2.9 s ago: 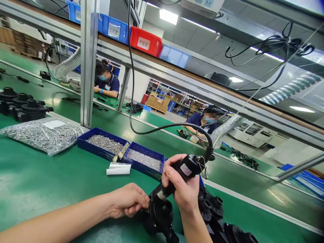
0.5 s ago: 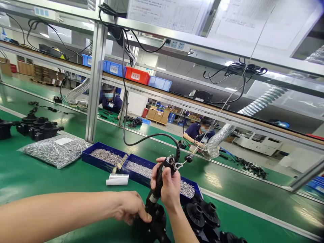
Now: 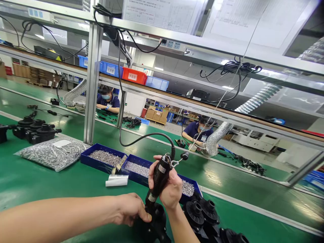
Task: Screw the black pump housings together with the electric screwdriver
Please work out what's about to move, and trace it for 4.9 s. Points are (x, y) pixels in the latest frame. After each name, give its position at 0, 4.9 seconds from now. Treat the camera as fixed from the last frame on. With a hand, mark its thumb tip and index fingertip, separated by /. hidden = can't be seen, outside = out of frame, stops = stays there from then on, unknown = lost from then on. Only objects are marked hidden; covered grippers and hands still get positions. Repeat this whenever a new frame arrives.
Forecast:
black electric screwdriver: (160, 178) (165, 170)
black pump housing: (154, 222) (148, 207)
left hand: (146, 222)/(143, 206) (153, 201)/(139, 213)
right hand: (167, 170)/(155, 160) (156, 160)/(164, 161)

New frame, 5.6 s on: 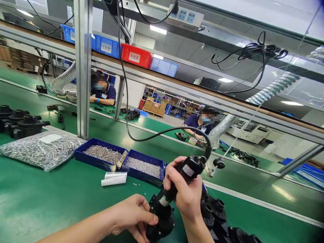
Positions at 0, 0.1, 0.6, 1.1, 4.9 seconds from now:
black electric screwdriver: (181, 178) (176, 175) (173, 177) (172, 179) hidden
left hand: (160, 225)/(151, 217) (159, 224)/(149, 213) (157, 220)/(148, 210) (156, 220)/(148, 210) unknown
right hand: (171, 166)/(175, 162) (165, 166)/(170, 163) (163, 166)/(166, 163) (162, 168)/(165, 167) unknown

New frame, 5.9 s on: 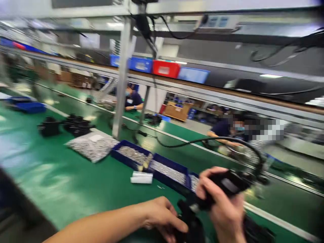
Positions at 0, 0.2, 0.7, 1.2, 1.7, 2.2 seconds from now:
black electric screwdriver: (220, 188) (219, 190) (213, 189) (208, 189) (205, 191) (237, 195)
black pump housing: (190, 225) (195, 236) (194, 238) (195, 238) (193, 238) (185, 218)
left hand: (196, 238)/(180, 226) (195, 239)/(180, 227) (196, 239)/(181, 227) outside/(179, 223) outside/(195, 214) outside/(183, 186)
right hand: (207, 178)/(212, 173) (207, 180)/(213, 174) (200, 180)/(205, 175) (194, 178)/(199, 176) (192, 175)/(195, 174) (223, 178)/(227, 175)

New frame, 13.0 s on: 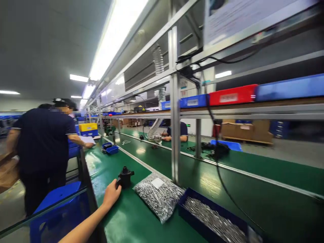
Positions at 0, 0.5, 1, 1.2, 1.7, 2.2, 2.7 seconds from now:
black pump housing: (125, 178) (155, 223) outside outside outside outside hidden
small bunch of silver screws: hidden hidden hidden hidden (226, 227) (215, 215) hidden
left hand: (119, 186)/(119, 189) (153, 237)/(153, 209) outside (215, 222)/(213, 220) (223, 240)/(225, 230) (231, 221)/(220, 217) unknown

